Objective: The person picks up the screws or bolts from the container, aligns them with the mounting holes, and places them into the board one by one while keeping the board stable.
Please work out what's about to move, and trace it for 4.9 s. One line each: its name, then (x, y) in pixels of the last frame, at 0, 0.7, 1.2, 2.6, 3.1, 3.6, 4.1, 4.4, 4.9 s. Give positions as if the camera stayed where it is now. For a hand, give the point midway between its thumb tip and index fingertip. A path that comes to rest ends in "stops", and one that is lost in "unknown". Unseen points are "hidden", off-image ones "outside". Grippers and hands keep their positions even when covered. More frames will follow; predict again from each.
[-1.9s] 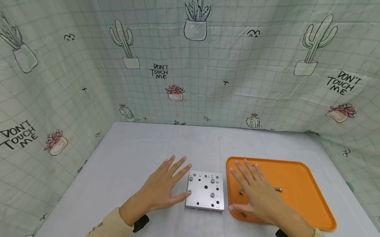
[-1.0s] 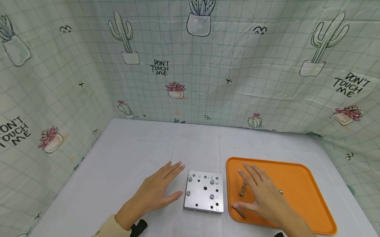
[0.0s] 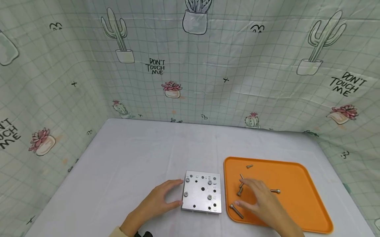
long silver socket-head bolt: (236, 211) (236, 211) (232, 208) (236, 195) (228, 182) (218, 176) (215, 177) stops
right hand: (237, 189) (232, 203) (231, 206) (236, 193) (229, 179) (220, 174) (218, 173) (218, 174) (217, 176)

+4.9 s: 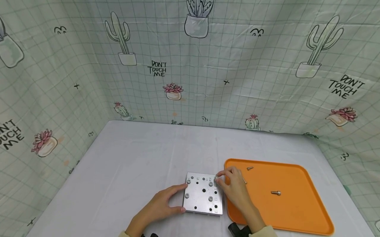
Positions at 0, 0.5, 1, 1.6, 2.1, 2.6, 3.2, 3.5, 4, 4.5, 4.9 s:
short silver screw: (242, 186) (242, 186) (242, 186) (242, 186) (242, 186) (242, 186) (242, 186) (242, 186) (240, 184) (235, 180) (230, 178)
right hand: (218, 177) (217, 179) (221, 176) (237, 176) (244, 186) (242, 194) (242, 196) (243, 196) (246, 195) (246, 195) (247, 189)

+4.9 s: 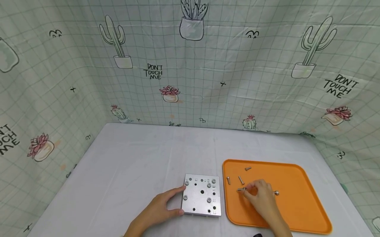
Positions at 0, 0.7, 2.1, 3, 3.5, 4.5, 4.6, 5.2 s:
medium silver socket-head bolt: (242, 190) (224, 187) (216, 191) (215, 192) stops
right hand: (245, 189) (226, 185) (217, 190) (215, 191) (215, 192) (230, 183) (234, 182) (262, 180)

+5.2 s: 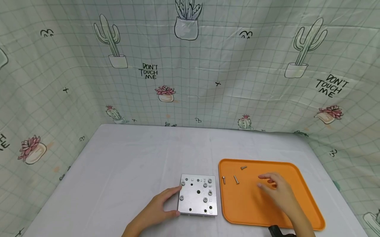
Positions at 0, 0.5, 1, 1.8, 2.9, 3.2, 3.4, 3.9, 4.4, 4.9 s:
thick silver socket-head bolt: (269, 191) (269, 191) (269, 191) (270, 191) (270, 192) (270, 191) (269, 190) (254, 187) (232, 193) (217, 203)
right hand: (257, 178) (270, 183) (272, 187) (270, 190) (271, 190) (271, 190) (269, 189) (255, 187) (233, 194) (218, 202)

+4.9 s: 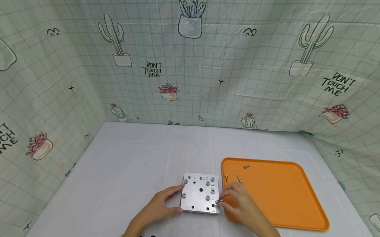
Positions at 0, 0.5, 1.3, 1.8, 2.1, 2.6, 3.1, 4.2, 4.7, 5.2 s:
right hand: (220, 200) (217, 204) (215, 204) (214, 205) (214, 204) (222, 194) (234, 180) (242, 181) stops

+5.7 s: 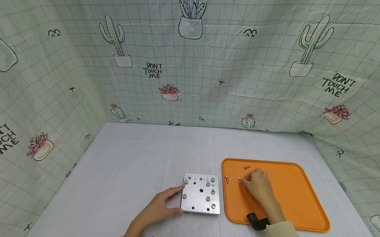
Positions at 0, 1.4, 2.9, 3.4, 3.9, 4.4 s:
thin silver screw: (241, 178) (217, 200) (209, 207) stops
right hand: (244, 180) (219, 198) (208, 208) (209, 208) (214, 196) (228, 177)

